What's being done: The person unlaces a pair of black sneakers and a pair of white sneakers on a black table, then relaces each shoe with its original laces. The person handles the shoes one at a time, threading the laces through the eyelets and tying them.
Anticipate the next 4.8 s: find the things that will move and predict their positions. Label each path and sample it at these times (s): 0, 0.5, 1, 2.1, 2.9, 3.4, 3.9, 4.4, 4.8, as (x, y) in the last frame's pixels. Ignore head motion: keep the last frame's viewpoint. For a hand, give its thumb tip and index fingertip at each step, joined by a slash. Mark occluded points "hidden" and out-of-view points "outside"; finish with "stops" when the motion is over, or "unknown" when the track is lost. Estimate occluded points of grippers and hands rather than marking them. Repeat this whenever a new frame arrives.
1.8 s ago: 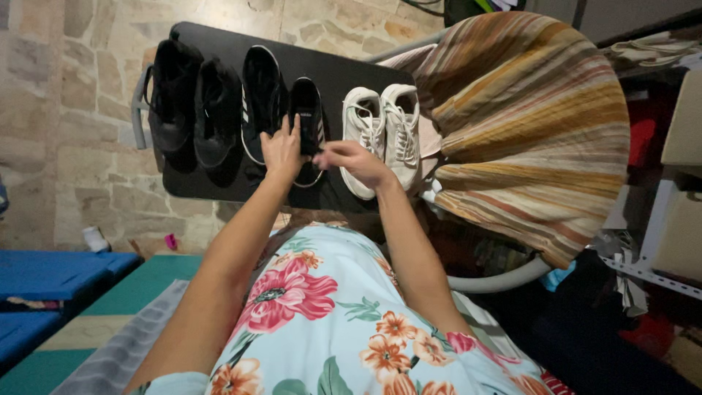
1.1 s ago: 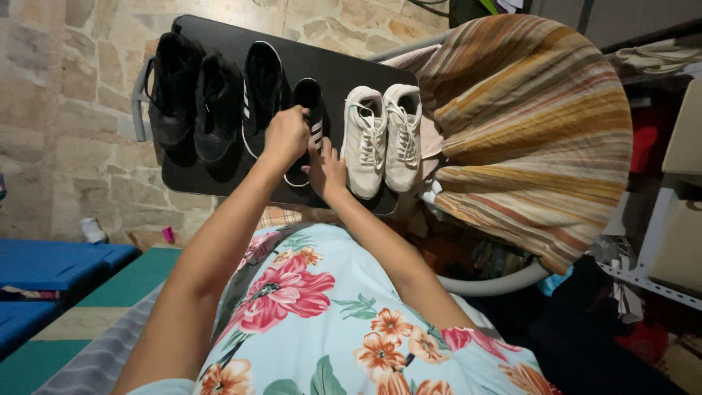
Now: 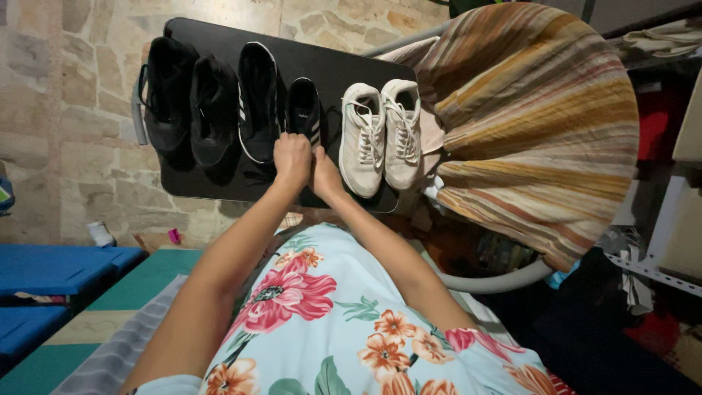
black shoelace: (305, 143) (303, 144) (300, 153) (314, 124) (309, 146) (305, 147) (312, 147) (307, 153) (318, 143)
left hand: (303, 149)/(301, 146) (302, 150)/(296, 150) (299, 154)/(297, 151) (290, 145)/(290, 132) (312, 154)/(304, 148) (303, 150)/(299, 147) (311, 145)/(306, 151) (300, 140)/(306, 151) (303, 139)/(313, 149)
right hand: (305, 164)/(314, 155) (309, 157)/(315, 155) (309, 166)/(320, 153) (332, 104)/(335, 96) (320, 159)/(317, 146) (310, 153)/(321, 146) (307, 150)/(323, 148) (321, 141)/(321, 158) (312, 144)/(317, 144)

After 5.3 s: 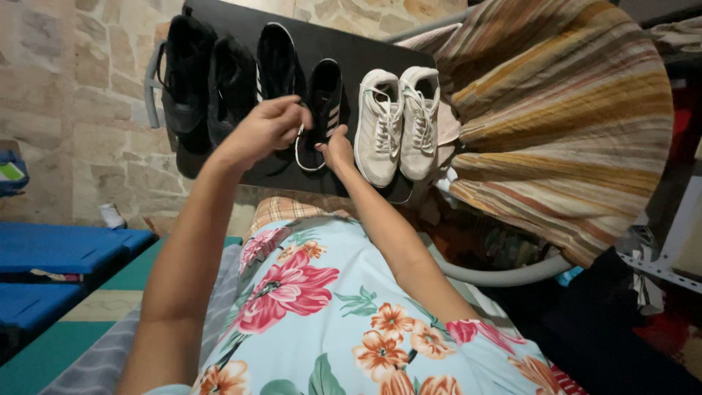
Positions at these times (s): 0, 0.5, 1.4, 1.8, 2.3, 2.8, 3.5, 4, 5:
black shoelace: (306, 125) (297, 142) (313, 136) (311, 139) (312, 151) (323, 149) (328, 130) (313, 137) (320, 146)
left hand: (303, 110)/(309, 125) (267, 154)/(248, 147) (304, 144)/(312, 109) (302, 110)/(307, 103) (297, 106)/(301, 97) (297, 104)/(300, 96) (296, 109)/(298, 102) (309, 96)/(303, 98) (314, 141)/(312, 136)
right hand: (317, 145)/(337, 135) (330, 132)/(330, 128) (311, 137)/(313, 140) (315, 138)/(312, 143) (317, 141)/(318, 161) (329, 148)/(329, 160) (334, 135)/(335, 122) (307, 136)/(311, 134) (322, 158)/(330, 145)

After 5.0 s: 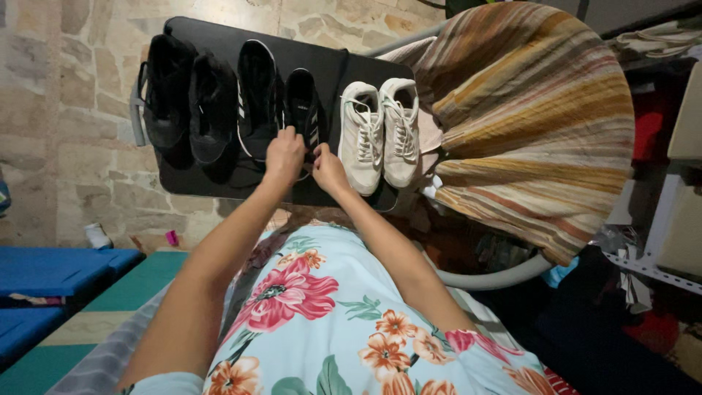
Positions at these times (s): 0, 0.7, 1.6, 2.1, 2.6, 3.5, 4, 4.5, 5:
black shoelace: (307, 155) (304, 150) (305, 140) (262, 151) (298, 143) (298, 143) (298, 151) (291, 160) (321, 134)
left hand: (301, 149)/(299, 145) (305, 155)/(298, 154) (311, 144)/(305, 154) (249, 128)/(257, 147) (290, 144)/(295, 122) (288, 131)/(287, 133) (287, 122)/(285, 127) (290, 122)/(286, 125) (308, 154)/(313, 137)
right hand: (310, 166)/(317, 153) (311, 156)/(324, 146) (311, 150)/(322, 145) (309, 153)/(328, 140) (298, 148)/(303, 142) (302, 147)/(303, 143) (300, 155)/(296, 156) (296, 165)/(292, 174) (328, 139)/(317, 146)

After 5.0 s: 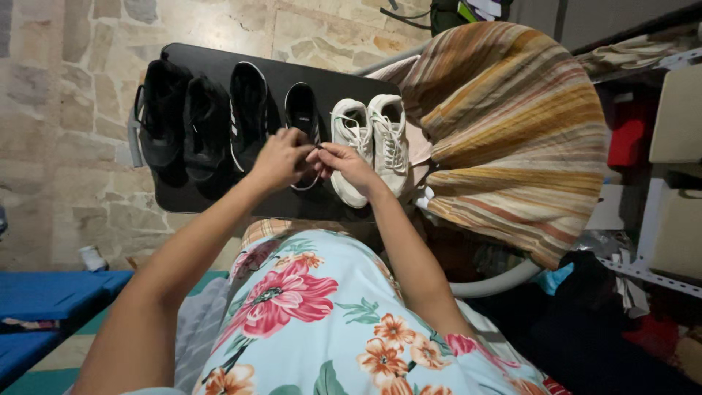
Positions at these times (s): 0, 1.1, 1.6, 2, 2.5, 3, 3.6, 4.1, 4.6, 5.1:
black shoelace: (316, 148) (298, 138) (325, 108) (312, 131) (306, 139) (297, 148) (294, 157) (303, 142) (306, 150) (293, 161)
left hand: (304, 168)/(308, 152) (305, 139)/(287, 146) (325, 80)/(324, 81) (290, 154)/(297, 126) (282, 162)/(287, 133) (284, 166)/(287, 137) (290, 179)/(287, 144) (278, 153)/(280, 150) (283, 161)/(282, 154) (274, 152)/(270, 141)
right hand: (322, 153)/(312, 160) (297, 176)/(303, 139) (328, 146)/(321, 146) (306, 158)/(302, 150) (300, 157)/(305, 150) (296, 161)/(296, 155) (294, 168)/(297, 167) (305, 136)/(311, 140) (315, 150)/(320, 149) (287, 168)/(293, 160)

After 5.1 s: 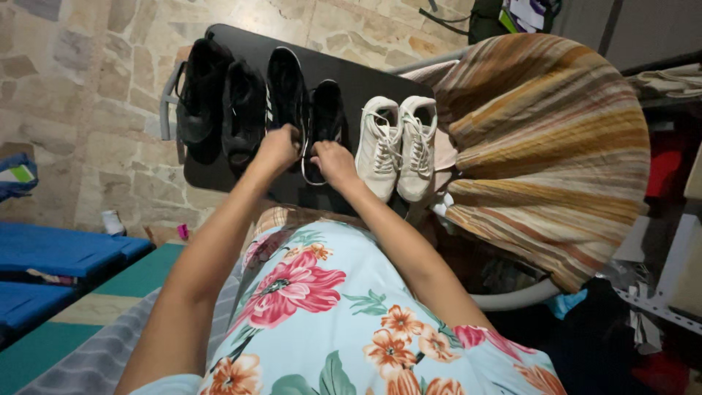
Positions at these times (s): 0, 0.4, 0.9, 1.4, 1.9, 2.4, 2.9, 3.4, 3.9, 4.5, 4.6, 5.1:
black shoelace: (315, 154) (314, 153) (353, 143) (416, 131) (329, 146) (331, 136) (326, 150) (324, 149) (376, 155) (535, 181) (511, 95) (491, 64)
left hand: (297, 143)/(294, 132) (310, 176)/(313, 126) (313, 177)/(308, 124) (315, 173)/(311, 128) (309, 145)/(310, 147) (320, 148)/(305, 143) (323, 145)/(320, 147) (327, 136)/(329, 125) (322, 158)/(318, 139) (336, 157)/(335, 139) (349, 136)/(344, 113) (441, 93)/(446, 92)
right hand: (309, 160)/(315, 153) (312, 157)/(310, 153) (363, 141)/(361, 143) (474, 90)/(462, 102) (331, 142)/(338, 137) (335, 132)/(347, 115) (327, 169)/(332, 153) (311, 174)/(326, 158) (381, 103)/(380, 118) (610, 80)/(562, 103) (572, 76)/(531, 104) (544, 44)/(549, 29)

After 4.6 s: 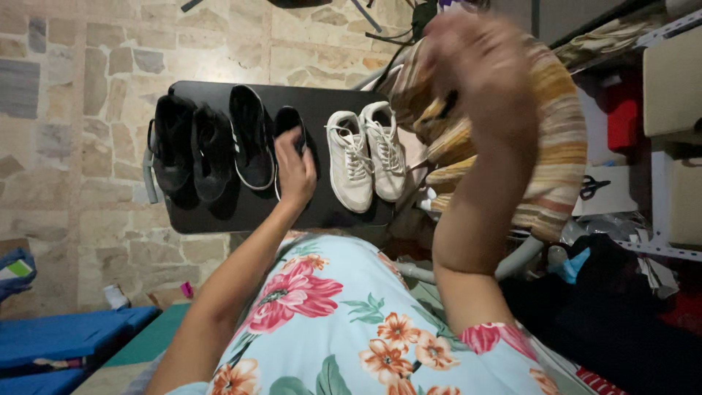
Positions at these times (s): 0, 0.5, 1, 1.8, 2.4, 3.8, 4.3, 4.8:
black shoelace: (400, 66) (381, 47) outside (332, 49) (279, 15) hidden hidden hidden
white shoelace: (354, 157) (354, 157) (354, 157) (354, 157) (354, 157) (354, 157) (349, 142) (359, 143)
left hand: (309, 150)/(299, 130) (360, 85)/(365, 84) (315, 1)/outside (307, 18)/(305, 43) outside (329, 159)/(333, 154) (339, 151)/(336, 148) (339, 153)/(338, 142)
right hand: (438, 37)/(421, 70) (395, 15)/(398, 3) outside (360, 57)/(356, 58) (307, 37)/(294, 32) (349, 165)/(363, 147) (344, 147)/(346, 142) (357, 125)/(354, 127)

